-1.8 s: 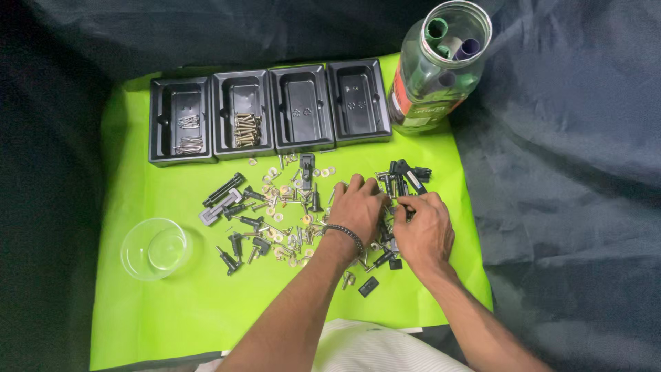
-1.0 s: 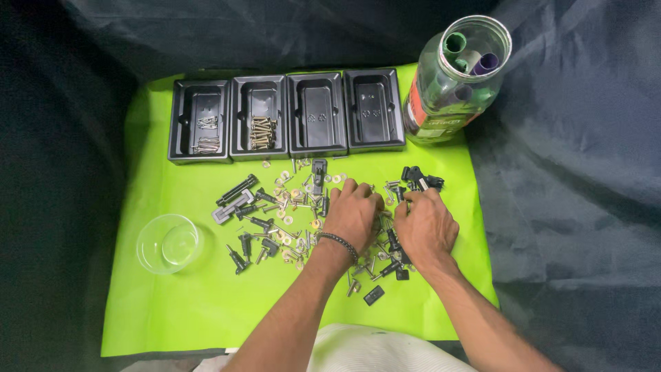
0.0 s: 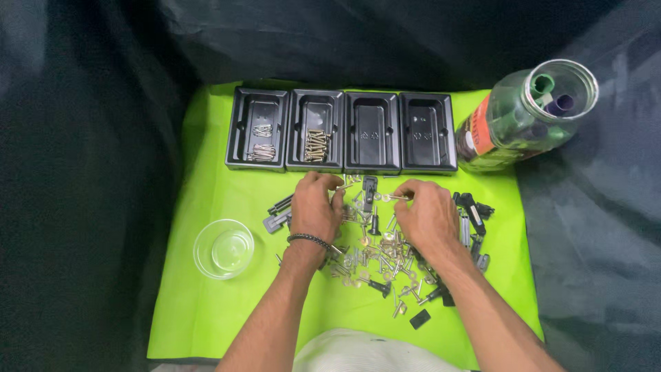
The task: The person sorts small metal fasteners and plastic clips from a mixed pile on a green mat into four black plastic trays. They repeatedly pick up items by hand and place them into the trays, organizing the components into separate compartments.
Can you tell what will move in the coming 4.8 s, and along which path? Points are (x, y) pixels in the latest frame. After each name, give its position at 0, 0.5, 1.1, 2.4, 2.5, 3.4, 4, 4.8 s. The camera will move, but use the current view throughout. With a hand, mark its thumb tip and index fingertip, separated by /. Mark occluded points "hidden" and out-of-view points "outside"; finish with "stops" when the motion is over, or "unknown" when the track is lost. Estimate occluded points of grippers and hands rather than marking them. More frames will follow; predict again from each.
brass-tinted screw: (344, 186) (309, 147) (307, 149) hidden hidden hidden hidden hidden
brass-tinted screw: (399, 197) (330, 147) (312, 137) hidden hidden hidden hidden hidden
long black plastic clip: hidden hidden hidden (414, 239) (417, 241) (438, 243) (442, 234) (454, 235)
left hand: (339, 192)/(338, 185) (310, 150)/(302, 142) (312, 151)/(304, 144) (366, 251)/(369, 237) (373, 261)/(376, 242) (385, 249)/(384, 241) (379, 255)/(381, 252) (438, 295)/(442, 268)
right hand: (400, 203)/(400, 194) (336, 152)/(336, 145) (320, 141)/(317, 131) (419, 225)/(416, 217) (420, 235)/(421, 223) (440, 256)/(437, 244) (461, 247)/(450, 234) (473, 267)/(467, 253)

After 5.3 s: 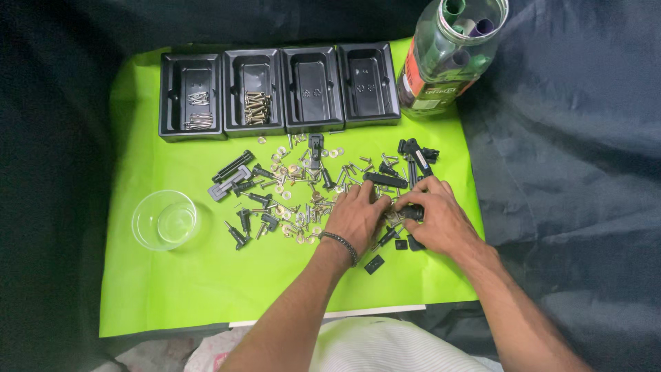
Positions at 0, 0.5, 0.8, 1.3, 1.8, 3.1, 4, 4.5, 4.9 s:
brass-tinted screw: hidden hidden hidden hidden hidden (273, 142) (253, 115) (239, 102) (234, 90)
brass-tinted screw: hidden hidden hidden hidden (360, 185) (277, 135) (273, 113) (249, 95) (249, 96)
left hand: (379, 220)/(384, 206) (365, 230)/(373, 215) (375, 221)/(377, 213) (374, 224)/(376, 217) (374, 211)/(368, 207) (266, 141)/(270, 140) (244, 113)/(242, 109) (237, 101)/(232, 100) (230, 91)/(227, 88)
right hand: (408, 225)/(400, 209) (410, 229)/(398, 225) (403, 232)/(396, 225) (398, 214)/(397, 206) (378, 188)/(374, 181) (284, 137)/(285, 133) (279, 114)/(283, 106) (260, 92)/(264, 87) (258, 93)/(261, 89)

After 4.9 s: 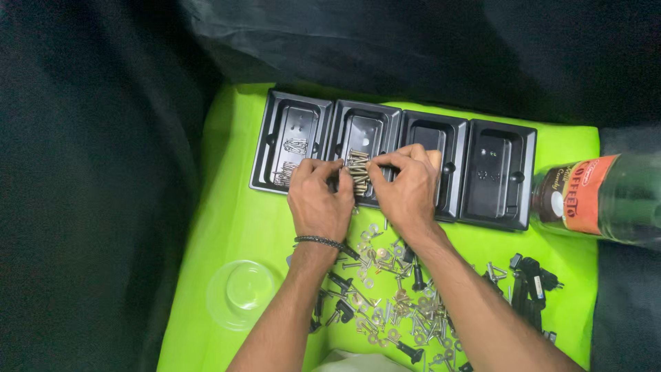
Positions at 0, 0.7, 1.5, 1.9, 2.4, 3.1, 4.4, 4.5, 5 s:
brass-tinted screw: hidden hidden hidden hidden hidden (512, 327) (374, 165) (370, 162) (363, 158)
left hand: (344, 170)/(339, 162) (353, 166)/(345, 154) (422, 250)/(420, 235) (475, 328)/(478, 319) (511, 338)/(516, 329) (503, 332)/(497, 323) (353, 173)/(352, 164) (353, 170)/(353, 159) (354, 167)/(347, 163)
right hand: (371, 167)/(375, 161) (384, 165)/(385, 163) (436, 259)/(439, 247) (492, 316)/(491, 310) (541, 355)/(539, 334) (520, 333)/(527, 321) (386, 172)/(393, 164) (380, 165)/(388, 159) (371, 161)/(375, 157)

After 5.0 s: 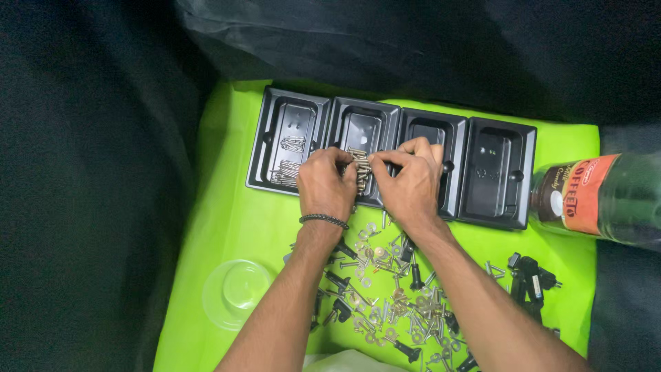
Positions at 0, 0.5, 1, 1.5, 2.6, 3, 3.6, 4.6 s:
left hand: (354, 167)/(347, 162) (355, 169)/(345, 158) (386, 240)/(377, 220) (420, 339)/(416, 317) (373, 291)/(377, 282) (354, 301)/(370, 291) (348, 305)/(359, 298) (419, 333)/(426, 321)
right hand: (371, 161)/(376, 157) (381, 158)/(384, 157) (399, 242)/(399, 232) (424, 328)/(428, 299) (453, 359)/(449, 342) (443, 369)/(433, 349) (446, 367)/(440, 353) (443, 348)/(441, 335)

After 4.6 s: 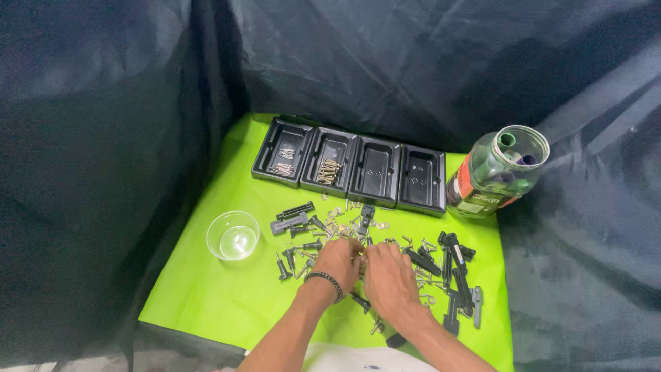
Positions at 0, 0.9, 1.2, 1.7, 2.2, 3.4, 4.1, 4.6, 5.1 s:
right hand: (371, 265)/(371, 258) (359, 259)/(362, 252) (363, 262)/(364, 253) (361, 262)/(363, 254) (350, 263)/(347, 248) (359, 263)/(361, 253) (357, 261)/(360, 251) (399, 273)/(411, 257) (385, 283)/(394, 262)

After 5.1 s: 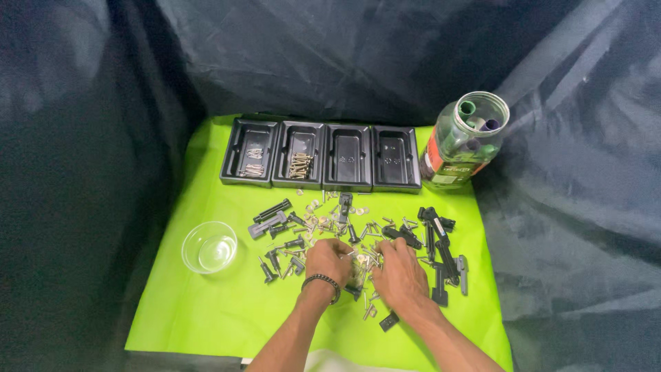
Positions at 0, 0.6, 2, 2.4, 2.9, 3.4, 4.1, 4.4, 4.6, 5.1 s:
long silver screw: (348, 254) (336, 254) (330, 246) (346, 240) (355, 238) (348, 237) (337, 236) (335, 243) (328, 247) (331, 260)
long black plastic clip: (403, 237) (403, 237) (403, 237) (396, 232) (386, 245) (392, 241) (369, 239) (369, 239) (369, 239) hidden
left hand: (346, 257)/(348, 253) (335, 259)/(335, 254) (334, 249)/(331, 244) (351, 241)/(351, 238) (354, 241)/(356, 235) (359, 248)/(363, 237) (340, 234)/(339, 232) (338, 247)/(336, 241) (329, 251)/(327, 244) (329, 265)/(327, 258)
right hand: (373, 271)/(379, 250) (365, 257)/(360, 250) (358, 255)/(360, 250) (399, 247)/(400, 236) (383, 254)/(389, 239) (387, 248)/(394, 233) (413, 266)/(414, 256) (408, 250)/(406, 238) (401, 242)/(402, 230) (361, 251)/(358, 243)

